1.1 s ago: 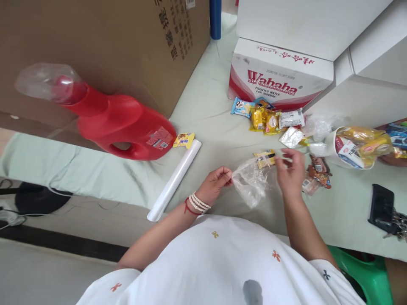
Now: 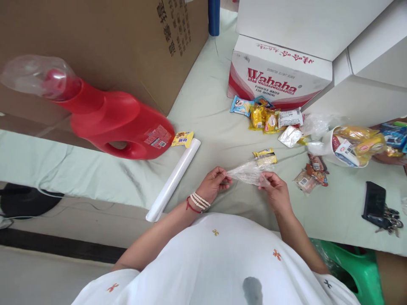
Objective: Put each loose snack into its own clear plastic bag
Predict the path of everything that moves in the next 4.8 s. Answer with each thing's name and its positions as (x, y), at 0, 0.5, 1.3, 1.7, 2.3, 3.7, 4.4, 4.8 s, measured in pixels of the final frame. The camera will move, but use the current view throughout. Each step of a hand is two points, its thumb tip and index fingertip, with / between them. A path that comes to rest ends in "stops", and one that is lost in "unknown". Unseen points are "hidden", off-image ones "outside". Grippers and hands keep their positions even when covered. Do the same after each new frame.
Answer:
clear plastic bag: (247, 174) (248, 177) (254, 173) (249, 170) (250, 168) (251, 182) (251, 188) (246, 187)
yellow snack packet with black stripe: (265, 158) (265, 158) (265, 158) (265, 158) (265, 158) (265, 158) (266, 158) (214, 121)
left hand: (229, 172)/(225, 176) (234, 178)/(229, 179) (242, 159)/(239, 163) (243, 181)/(237, 175) (242, 178)/(239, 181) (234, 181)/(235, 167) (228, 189)/(229, 167) (231, 193)/(231, 170)
right hand: (261, 177)/(260, 176) (253, 185)/(249, 181) (267, 215)/(257, 216) (258, 182)/(252, 180) (248, 185)/(245, 185) (270, 185)/(269, 190) (264, 166)/(264, 154) (211, 131)/(217, 120)

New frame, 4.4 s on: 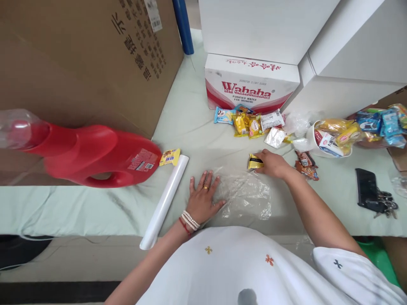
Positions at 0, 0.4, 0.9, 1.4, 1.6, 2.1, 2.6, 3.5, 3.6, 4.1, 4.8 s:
clear plastic bag: (245, 195) (240, 194) (241, 197) (245, 191) (241, 189) (240, 184) (238, 182) (238, 176) (238, 175) (236, 173) (248, 176)
yellow snack packet with black stripe: (256, 162) (196, 135) (189, 142) (256, 165) (243, 177) (239, 182) (244, 176) (244, 176) (244, 176) (243, 174) (242, 171)
yellow snack packet with blue lettering: (170, 158) (170, 158) (185, 146) (251, 163) (235, 175) (231, 181) (233, 181) (233, 181) (233, 181) (233, 180) hidden
left hand: (223, 199)/(220, 177) (225, 203)/(223, 179) (226, 202)/(220, 177) (224, 201)/(218, 173) (222, 194)/(215, 170) (209, 196)/(225, 187) (215, 207)/(218, 206) (213, 176)/(213, 177) (214, 176)/(212, 178) (222, 170)/(207, 155) (233, 173)/(237, 170)
right hand: (255, 169)/(253, 157) (196, 145)/(200, 133) (196, 152)/(192, 140) (256, 172)/(254, 158) (249, 184)/(240, 167) (242, 188)/(231, 173) (260, 210)/(255, 207) (233, 161)/(229, 162) (229, 159)/(229, 161) (228, 153)/(228, 154) (237, 194)/(227, 191)

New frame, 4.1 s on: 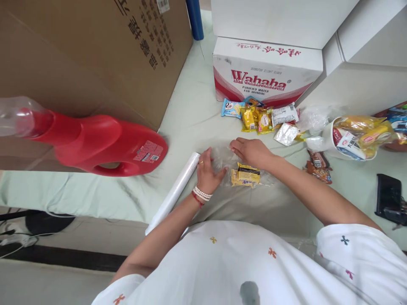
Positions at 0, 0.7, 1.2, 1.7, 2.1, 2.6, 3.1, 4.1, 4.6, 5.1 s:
clear plastic bag: (240, 170) (253, 175) (254, 172) (250, 179) (246, 176) (242, 176) (267, 185) outside outside outside
yellow snack packet with black stripe: (248, 174) (247, 171) (251, 170) (250, 178) (245, 173) (243, 176) (268, 186) outside outside outside
left hand: (226, 167)/(212, 150) (238, 171)/(242, 168) (245, 177)/(245, 161) (243, 172)/(250, 162) (247, 177)/(247, 181) (242, 174)/(238, 170) (258, 201)/(265, 181) (214, 195)/(219, 189) (215, 192)/(216, 191) (210, 192)/(213, 189)
right hand: (233, 150)/(233, 150) (241, 192)/(230, 188) (262, 168)/(264, 165) (255, 169)/(252, 169) (253, 174)/(249, 174) (249, 174)/(244, 172) (271, 184)/(271, 175) outside outside outside/(404, 152)

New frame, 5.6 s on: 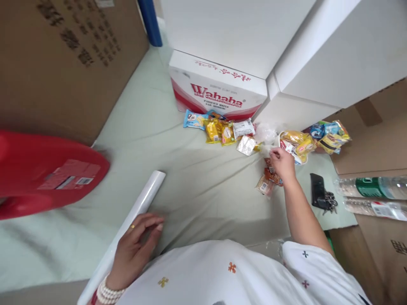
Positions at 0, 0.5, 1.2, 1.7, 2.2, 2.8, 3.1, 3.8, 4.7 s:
clear plastic bag: (267, 151) (217, 193) (220, 177) (222, 184) (221, 193) (219, 185) (208, 183) (196, 180) (206, 182)
left hand: (162, 224)/(165, 221) (219, 188)/(214, 191) (188, 194)/(193, 199) (194, 182)/(193, 182) (217, 190)/(217, 189) (204, 180)/(205, 188) (190, 173)/(188, 179) (179, 173)/(183, 176) (172, 172)/(174, 182)
right hand: (267, 153)/(267, 154) (221, 195)/(221, 194) (233, 190)/(234, 192) (248, 181)/(249, 182) (234, 187)/(234, 187) (223, 189)/(230, 177) (225, 177)/(224, 177) (209, 185)/(208, 184) (237, 206)/(229, 205)

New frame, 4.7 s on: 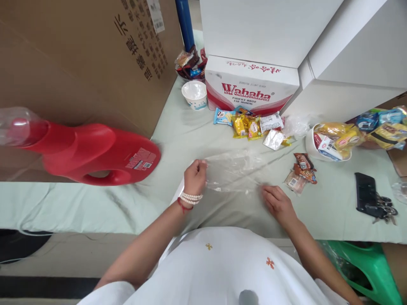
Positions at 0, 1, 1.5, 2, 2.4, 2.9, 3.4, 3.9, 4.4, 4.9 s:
clear plastic bag: (234, 172) (236, 175) (241, 177) (239, 179) (235, 178) (235, 167) (228, 166) (236, 170) (239, 170) (244, 173)
yellow snack packet with red and white logo: (254, 128) (254, 128) (254, 128) (259, 140) (235, 173) (237, 173) (235, 173) (234, 171) (238, 170) (243, 172)
left hand: (206, 161)/(207, 170) (210, 187)/(220, 181) (216, 190)/(224, 176) (221, 194)/(222, 176) (212, 212)/(222, 194) (211, 170)/(210, 169) (218, 169)/(204, 153) (223, 172)/(222, 173) (231, 169)/(226, 162) (245, 178)/(247, 177)
right hand: (264, 197)/(256, 196) (264, 164)/(262, 164) (262, 134)/(267, 134) (262, 149)/(260, 135) (248, 195)/(240, 177) (261, 164)/(258, 165) (236, 158)/(230, 159) (240, 182)/(228, 180) (253, 167)/(252, 166) (246, 179)/(243, 169)

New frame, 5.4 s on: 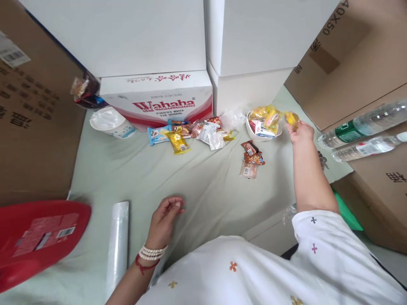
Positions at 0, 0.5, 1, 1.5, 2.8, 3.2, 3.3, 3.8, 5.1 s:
clear plastic bag: (291, 119) (271, 120) (268, 119) hidden hidden hidden hidden hidden hidden
yellow snack packet with red and white logo: (291, 119) (271, 120) (268, 119) hidden hidden hidden hidden hidden hidden
white paper bowl of wrapped snacks: (264, 124) (264, 124) (264, 124) (253, 125) (285, 95) (277, 94) (272, 93) (219, 88) (219, 88)
white paper bowl with blue print: (111, 122) (111, 122) (111, 122) (111, 122) (111, 122) (111, 122) (111, 122) (146, 159) (178, 190)
crumpled wad of clear plastic: (107, 119) (107, 119) (107, 119) (107, 119) (107, 119) (107, 119) (107, 119) (145, 159) (194, 177)
left hand: (180, 201)/(181, 200) (182, 202)/(182, 203) (181, 204)/(184, 204) (181, 205)/(185, 205) (181, 206)/(184, 205) (133, 176)/(136, 174) (118, 150)/(111, 139) (139, 178)/(152, 174) (171, 206)/(173, 192)
right hand: (295, 125)/(296, 118) (277, 124)/(276, 123) (279, 119)/(278, 120) (258, 117)/(267, 110) (275, 100)/(286, 84) unknown

